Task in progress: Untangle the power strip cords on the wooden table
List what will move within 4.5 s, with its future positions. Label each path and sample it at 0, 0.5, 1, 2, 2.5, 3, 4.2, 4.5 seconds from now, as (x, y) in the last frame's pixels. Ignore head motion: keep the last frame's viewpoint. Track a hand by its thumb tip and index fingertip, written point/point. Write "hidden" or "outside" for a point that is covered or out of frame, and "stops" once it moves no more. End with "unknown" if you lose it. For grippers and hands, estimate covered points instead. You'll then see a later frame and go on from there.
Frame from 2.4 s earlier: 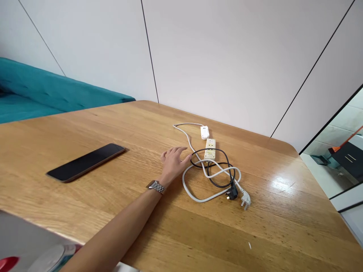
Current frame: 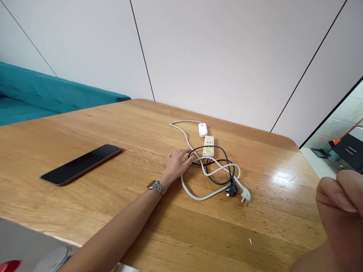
cream power strip with black cord: (209, 147) (209, 147) (209, 147) (218, 154) (218, 154) (216, 153) (219, 163) (219, 163)
left hand: (193, 156)/(192, 152) (196, 161)/(194, 153) (198, 161)/(195, 154) (242, 214)/(241, 195) (233, 190)/(233, 190) (226, 179)/(226, 169) (243, 211)/(250, 213) (240, 190)/(236, 192)

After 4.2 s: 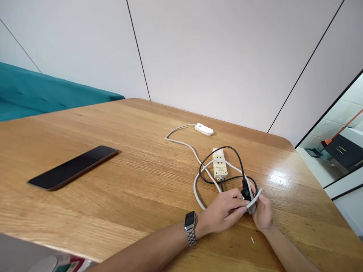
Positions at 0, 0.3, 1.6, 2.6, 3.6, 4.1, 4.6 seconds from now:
cream power strip with black cord: (220, 163) (219, 164) (224, 160) (223, 161) (212, 146) (186, 137) (187, 137)
left hand: (246, 210)/(252, 212) (242, 190)/(238, 192) (178, 180)/(156, 207) (235, 211)/(246, 232) (215, 160)/(220, 151) (200, 144)/(199, 136) (206, 165)/(209, 158)
right hand: (257, 191)/(243, 188) (251, 190)/(241, 190) (277, 175)/(263, 174) (245, 248)/(238, 217) (259, 214)/(261, 212) (280, 198)/(283, 197) (279, 190)/(281, 195)

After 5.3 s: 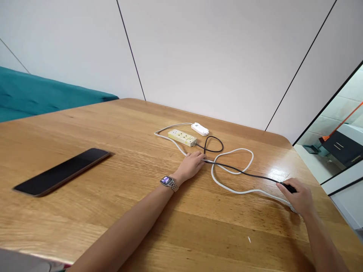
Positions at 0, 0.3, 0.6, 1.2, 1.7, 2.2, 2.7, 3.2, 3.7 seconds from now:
left hand: (204, 162)/(207, 161) (205, 160)/(207, 160) (202, 155)/(203, 156) (189, 146)/(188, 147) (195, 150)/(191, 164) (217, 172)/(212, 176) (206, 139)/(211, 144) (240, 136)/(247, 140) (260, 159)/(264, 173)
right hand: (278, 184)/(282, 189) (280, 181)/(284, 188) (284, 179)/(288, 189) (285, 178)/(289, 189) (272, 176)/(271, 185) (245, 162)/(228, 173) (243, 162)/(233, 169) (267, 158)/(263, 152) (310, 150)/(297, 152)

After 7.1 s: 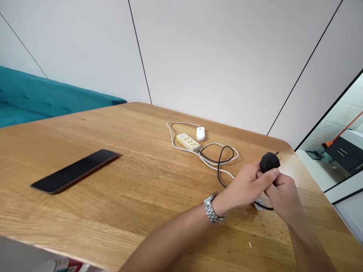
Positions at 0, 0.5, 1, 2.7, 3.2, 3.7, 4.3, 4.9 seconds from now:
cream power strip with black cord: (188, 143) (187, 142) (180, 140) (203, 145) (224, 163) (236, 168) (241, 169) (231, 166)
right hand: (258, 173)/(263, 185) (213, 197)/(224, 203) (247, 143)/(251, 153) (223, 155)/(221, 156) (259, 142)/(263, 151) (267, 134)/(266, 135) (242, 140)/(235, 150) (221, 157)/(219, 146)

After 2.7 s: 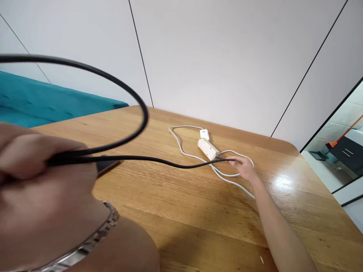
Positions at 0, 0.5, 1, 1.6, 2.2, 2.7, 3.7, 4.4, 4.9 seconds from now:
cream power strip with black cord: (208, 150) (235, 171) (247, 176) (254, 179) (242, 173) (232, 167) (242, 160) (239, 174) (241, 165)
right hand: (230, 160)/(227, 161) (269, 147)/(274, 156) (277, 137)/(276, 138) (254, 146)/(246, 156) (231, 164)/(228, 152) (227, 184)/(224, 164) (249, 165)/(238, 151) (238, 181)/(229, 163) (246, 168)/(235, 154)

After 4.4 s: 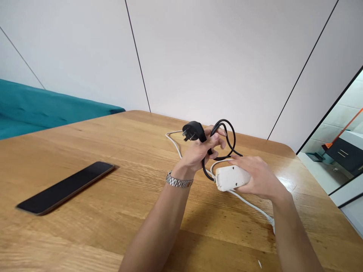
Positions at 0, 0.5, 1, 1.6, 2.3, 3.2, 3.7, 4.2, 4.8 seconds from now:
cream power strip with black cord: (235, 177) (237, 168) (237, 166) (239, 148) (240, 148) (243, 153) (235, 158) (239, 158) (287, 170)
left hand: (222, 134)/(222, 137) (217, 133)/(218, 141) (231, 144)/(222, 155) (238, 155)/(237, 148) (227, 136)/(232, 144) (228, 137)/(231, 146) (226, 134)/(234, 147) unknown
right hand: (234, 185)/(226, 166) (243, 171)/(232, 157) (244, 169)/(231, 159) (248, 153)/(255, 133) (236, 150)/(236, 147) (241, 153)/(234, 152) (234, 159)/(228, 160) (239, 156)/(234, 156) (282, 170)/(282, 170)

